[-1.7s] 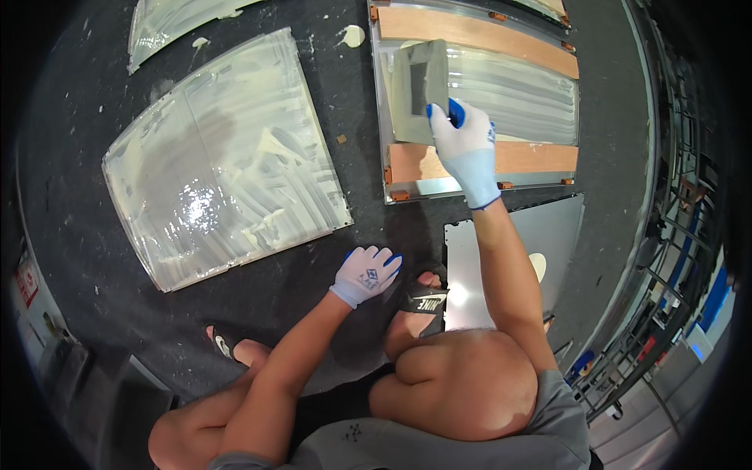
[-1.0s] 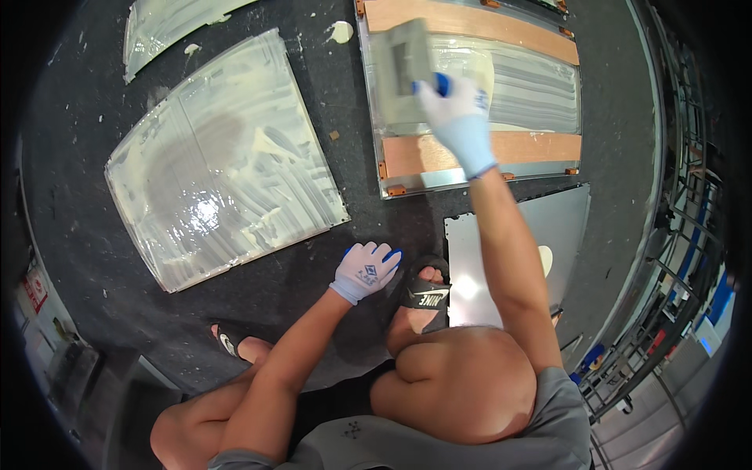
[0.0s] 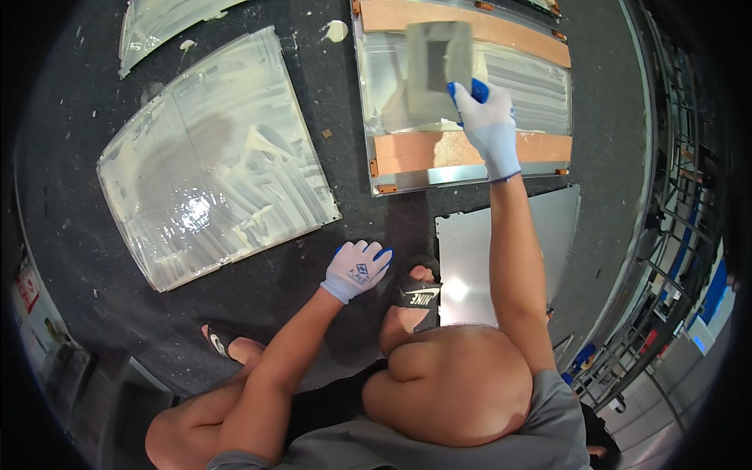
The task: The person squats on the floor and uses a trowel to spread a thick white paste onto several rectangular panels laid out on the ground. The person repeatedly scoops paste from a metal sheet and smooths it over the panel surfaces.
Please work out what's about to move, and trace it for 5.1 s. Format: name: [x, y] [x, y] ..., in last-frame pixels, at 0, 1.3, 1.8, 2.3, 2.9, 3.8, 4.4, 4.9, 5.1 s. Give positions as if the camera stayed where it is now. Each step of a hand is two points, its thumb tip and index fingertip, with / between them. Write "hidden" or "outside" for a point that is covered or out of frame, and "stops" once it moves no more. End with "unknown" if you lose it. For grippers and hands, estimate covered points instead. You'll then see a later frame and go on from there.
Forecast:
metal trowel with blue handle: [441, 68] [450, 138] [555, 142] [575, 143] [491, 128] [424, 135] [465, 131] [444, 176] [441, 189]
right hand: [455, 89]/[457, 95] [467, 160]/[467, 154] [568, 154]/[568, 159] [580, 156]/[580, 154] [483, 156]/[489, 159] [439, 151]/[435, 158] [481, 147]/[482, 153] [484, 189]/[472, 175] [483, 193]/[467, 179]

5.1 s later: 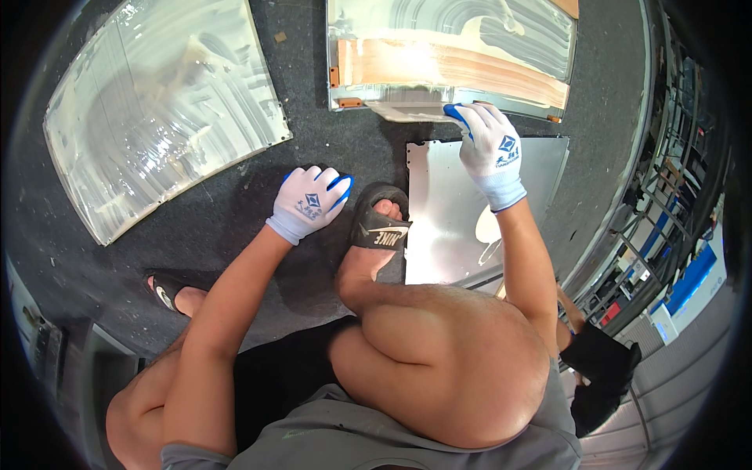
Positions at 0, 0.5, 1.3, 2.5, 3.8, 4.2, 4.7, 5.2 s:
metal trowel with blue handle: [417, 110] [430, 96] [503, 44] [533, 120] [497, 109] [475, 96] [442, 49] [389, 21]
left hand: [342, 198]/[347, 181] [341, 200]/[345, 183] [337, 199]/[342, 183] [325, 205]/[329, 185] [331, 202]/[334, 185] [341, 197]/[344, 181] [343, 201]/[342, 185] [285, 75]/[284, 59]
right hand: [468, 121]/[450, 102] [479, 116]/[464, 98] [537, 55]/[532, 46] [556, 132]/[552, 120] [531, 123]/[525, 109] [513, 113]/[507, 99] [493, 55]/[484, 43] [444, 28]/[436, 14]

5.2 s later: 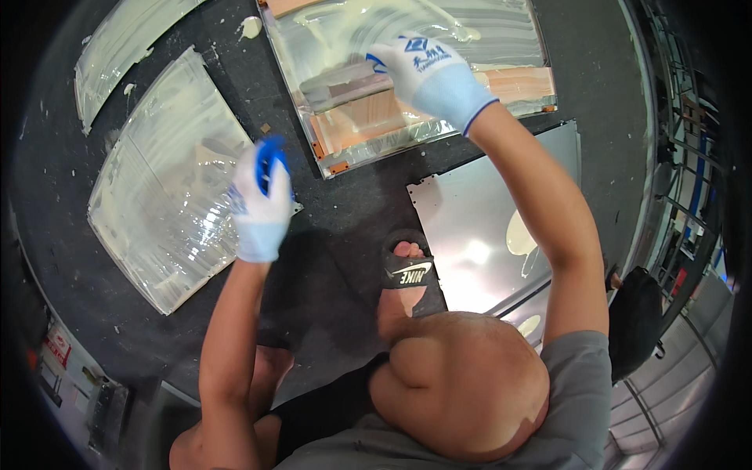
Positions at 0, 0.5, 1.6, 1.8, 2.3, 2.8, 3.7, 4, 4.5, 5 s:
metal trowel with blue handle: [347, 82] [490, 10] [488, 48] [442, 57] [330, 44] [453, 11] outside outside outside outside
left hand: [276, 161]/[272, 146] [272, 40]/[255, 25] [256, 224]/[258, 181] [292, 206]/[296, 172] [282, 206]/[283, 177] [273, 206]/[280, 181] [256, 205]/[265, 181] [256, 207]/[264, 183] [244, 211]/[253, 186] [252, 209]/[259, 183]
right hand: [396, 69]/[384, 58] [517, 25]/[520, 17] [496, 58]/[493, 60] [443, 66]/[444, 68] [355, 66]/[362, 64] [494, 21]/[484, 6] [403, 33]/[405, 21] outside/[452, 0] outside/[545, 4] [466, 2]/outside

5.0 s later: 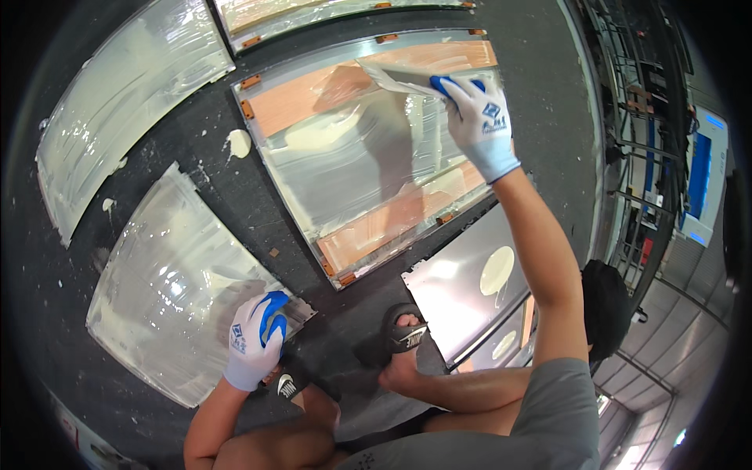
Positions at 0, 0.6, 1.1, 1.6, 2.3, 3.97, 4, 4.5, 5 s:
metal trowel with blue handle: [408, 80] [369, 120] [349, 176] [331, 138] [324, 104] [394, 92] [396, 82] [441, 85] [476, 55]
left hand: [279, 326]/[280, 302] [271, 334]/[264, 310] [277, 333]/[275, 308] [282, 333]/[275, 309] [275, 337]/[267, 314] [278, 341]/[273, 317] [278, 342]/[274, 319] [278, 342]/[270, 316] [279, 341]/[270, 314]
right hand: [447, 101]/[436, 85] [408, 122]/[394, 105] [398, 188]/[380, 167] [378, 139]/[358, 123] [373, 121]/[355, 102] [437, 109]/[423, 88] [441, 107]/[429, 86] [473, 90]/[464, 74] [494, 89]/[490, 75]

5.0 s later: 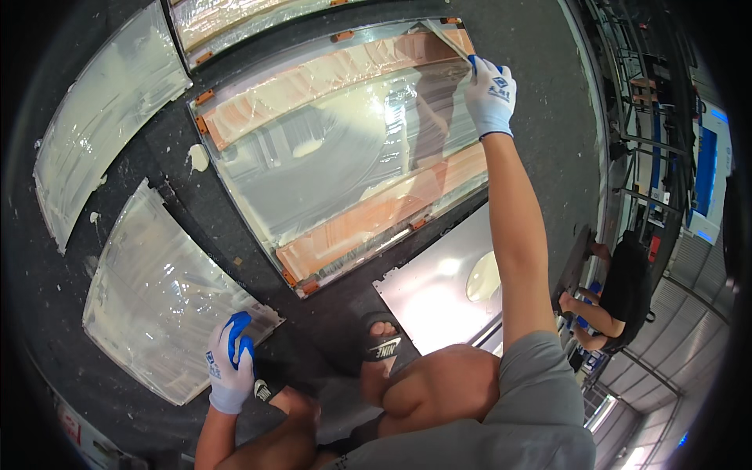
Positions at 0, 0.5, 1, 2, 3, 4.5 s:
metal trowel with blue handle: [451, 45] [418, 88] [361, 123] [478, 68] [453, 55] [438, 47]
left hand: [245, 346]/[236, 321] [238, 349]/[232, 326] [243, 345]/[242, 321] [242, 343]/[236, 318] [234, 351]/[220, 324] [232, 353]/[230, 330]
right hand: [473, 80]/[468, 65] [454, 102]/[452, 87] [377, 170]/[373, 142] [491, 85]/[489, 84] [457, 66]/[458, 67] [440, 50]/[440, 51]

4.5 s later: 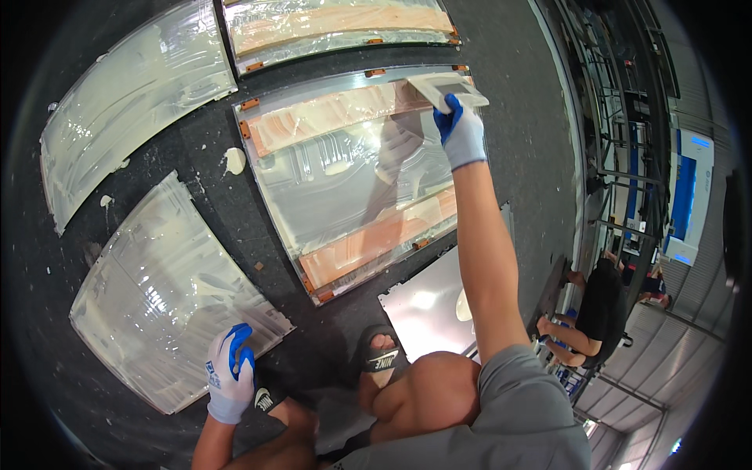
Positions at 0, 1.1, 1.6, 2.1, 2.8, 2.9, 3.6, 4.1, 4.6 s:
metal trowel with blue handle: [448, 92] [418, 75] [418, 77] [466, 95] [432, 74] [430, 74] [354, 73] [311, 91] [302, 84]
left hand: [244, 357]/[244, 334] [242, 354]/[237, 329] [240, 354]/[233, 330] [243, 352]/[238, 329] [246, 367]/[240, 346] [247, 365]/[242, 345] [253, 363]/[248, 339] [253, 358]/[250, 334] [261, 347]/[256, 320]
right hand: [449, 95]/[448, 95] [433, 79]/[443, 78] [425, 79]/[434, 82] [469, 100]/[467, 101] [464, 80]/[455, 70] [460, 82]/[452, 71] [393, 69]/[378, 57] [356, 78]/[342, 72] [352, 82]/[336, 75]

